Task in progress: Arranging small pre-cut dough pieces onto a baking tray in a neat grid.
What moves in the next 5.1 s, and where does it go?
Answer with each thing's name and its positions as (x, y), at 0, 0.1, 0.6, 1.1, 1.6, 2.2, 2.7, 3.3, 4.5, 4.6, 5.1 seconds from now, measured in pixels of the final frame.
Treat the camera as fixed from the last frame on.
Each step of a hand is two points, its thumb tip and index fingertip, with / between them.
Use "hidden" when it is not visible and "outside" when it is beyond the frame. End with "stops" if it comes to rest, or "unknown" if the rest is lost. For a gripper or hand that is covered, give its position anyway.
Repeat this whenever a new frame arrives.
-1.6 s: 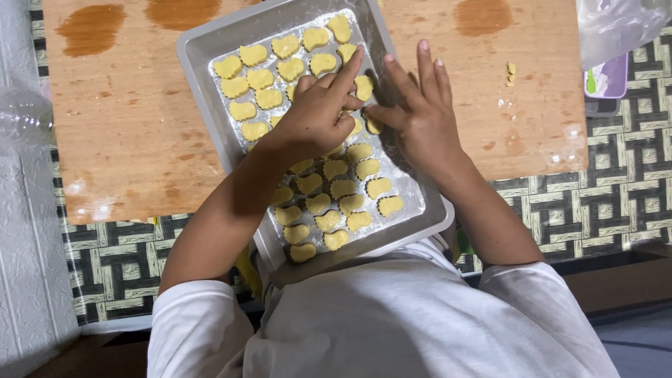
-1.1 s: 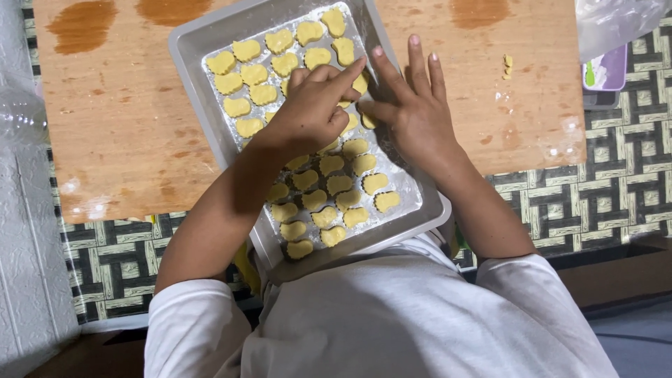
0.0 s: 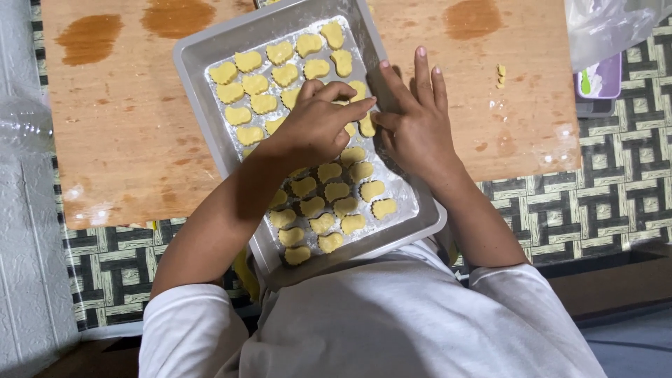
left hand: (340, 131)/(371, 99) (340, 131)/(371, 101) (340, 129)/(370, 101) (337, 131)/(369, 101) (339, 134)/(369, 104) (339, 132)/(369, 100) (335, 117)/(360, 59) stops
right hand: (375, 125)/(371, 123) (376, 123)/(373, 123) (380, 138)/(372, 122) (380, 152)/(371, 129) (389, 160)/(364, 134) (386, 152)/(357, 130) (400, 142)/(355, 122) (368, 119)/(353, 116) (370, 112)/(375, 115) (370, 113)/(374, 115) (372, 111)/(383, 119)

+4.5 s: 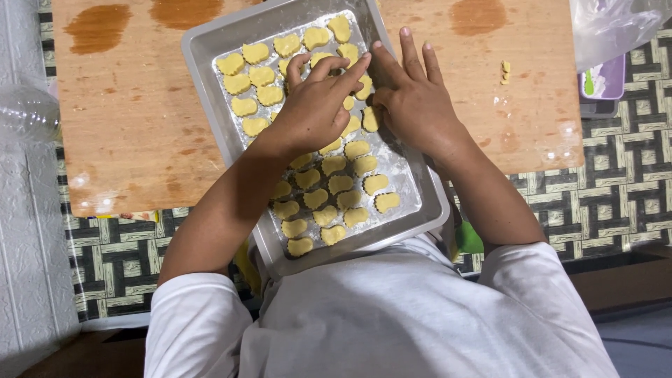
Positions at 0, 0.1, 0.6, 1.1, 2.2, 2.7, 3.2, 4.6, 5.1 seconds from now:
left hand: (338, 110)/(366, 56) (338, 109)/(366, 57) (337, 110)/(364, 55) (336, 108)/(363, 53) (336, 108)/(363, 55) (336, 108)/(363, 56) (337, 108)/(364, 57) (350, 98)/(361, 66) (371, 133)/(382, 72)
right hand: (375, 105)/(380, 109) (375, 107)/(379, 109) (378, 105)/(388, 113) (381, 114)/(382, 114) (379, 144)/(373, 140) (376, 140)/(369, 137) (376, 141)/(360, 136) unknown

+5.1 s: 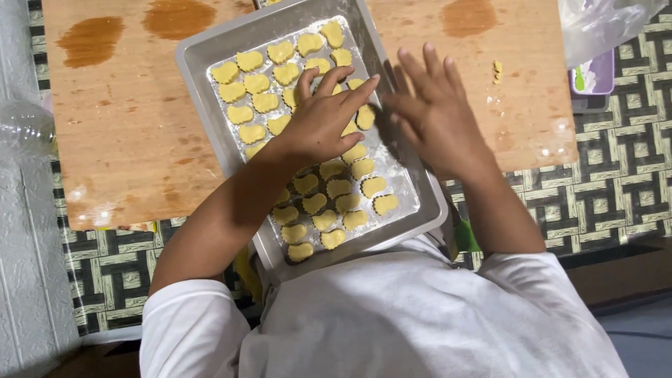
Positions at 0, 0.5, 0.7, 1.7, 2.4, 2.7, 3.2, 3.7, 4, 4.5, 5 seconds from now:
left hand: (367, 137)/(376, 76) (363, 131)/(383, 68) (364, 132)/(385, 67) (369, 134)/(382, 61) (373, 136)/(378, 57) (372, 132)/(377, 58) (371, 132)/(377, 58) (371, 135)/(382, 61) stops
right hand: (390, 119)/(381, 109) (383, 143)/(371, 109) (384, 144)/(367, 114) (390, 148)/(371, 127) (390, 145)/(374, 124) (388, 145)/(370, 127) (388, 147)/(369, 127) (383, 145)/(369, 126) (382, 145)/(368, 126) (382, 146)/(367, 125) (390, 144)/(373, 124)

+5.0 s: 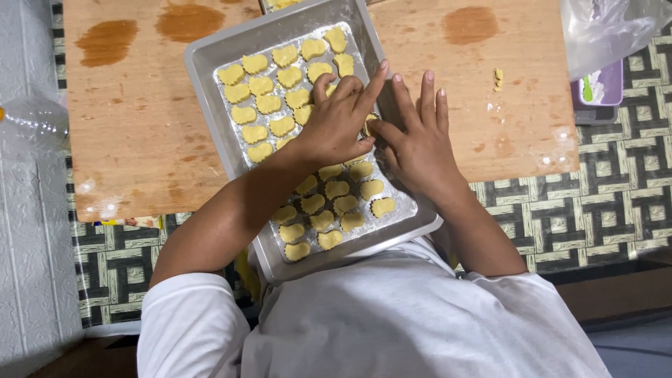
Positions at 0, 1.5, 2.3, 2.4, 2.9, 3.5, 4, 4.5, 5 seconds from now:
small metal cookie cutter: hidden (359, 112) (358, 113) (358, 112) (357, 113) (348, 119) (338, 109) (335, 100) (337, 101)
left hand: (375, 137)/(382, 68) (365, 129)/(364, 55) (355, 129)/(369, 61) (354, 127)/(370, 61) (354, 128)/(373, 71) (360, 127)/(374, 84) (358, 114)/(363, 69) (352, 109)/(354, 58) (350, 111)/(356, 61)
right hand: (389, 147)/(372, 127) (404, 142)/(387, 89) (399, 142)/(382, 88) (400, 142)/(382, 89) (399, 143)/(380, 96) (397, 137)/(373, 112) (402, 142)/(373, 120) (390, 153)/(373, 120) (362, 183)/(350, 138)

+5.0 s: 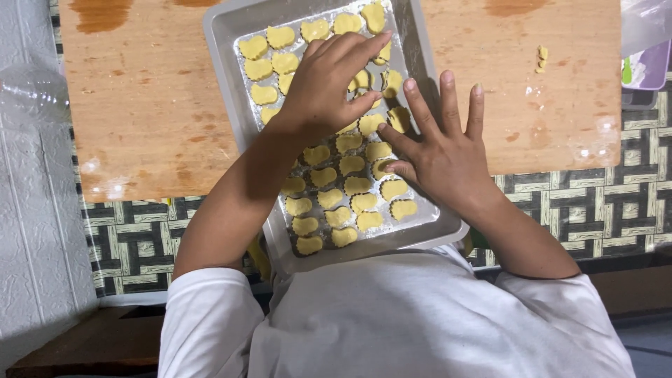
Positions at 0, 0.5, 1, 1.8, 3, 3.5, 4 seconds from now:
right hand: (383, 171)/(373, 121) (387, 165)/(396, 115) (380, 170)/(384, 120) (398, 149)/(404, 106) (399, 147)/(395, 117) (397, 160)/(398, 123) (390, 164)/(391, 122)

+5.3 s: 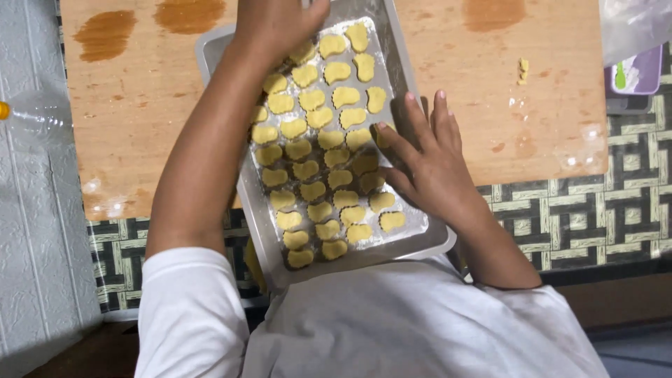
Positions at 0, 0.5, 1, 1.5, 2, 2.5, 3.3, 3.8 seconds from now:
small metal cookie cutter: hidden hidden hidden outside outside outside (277, 1) outside
right hand: (381, 173)/(379, 125) (377, 170)/(377, 127) (376, 168)/(373, 125) (357, 127)/(357, 119) (359, 149)/(364, 142) (362, 151)/(365, 148) (375, 134)/(361, 124) (373, 136)/(365, 125)

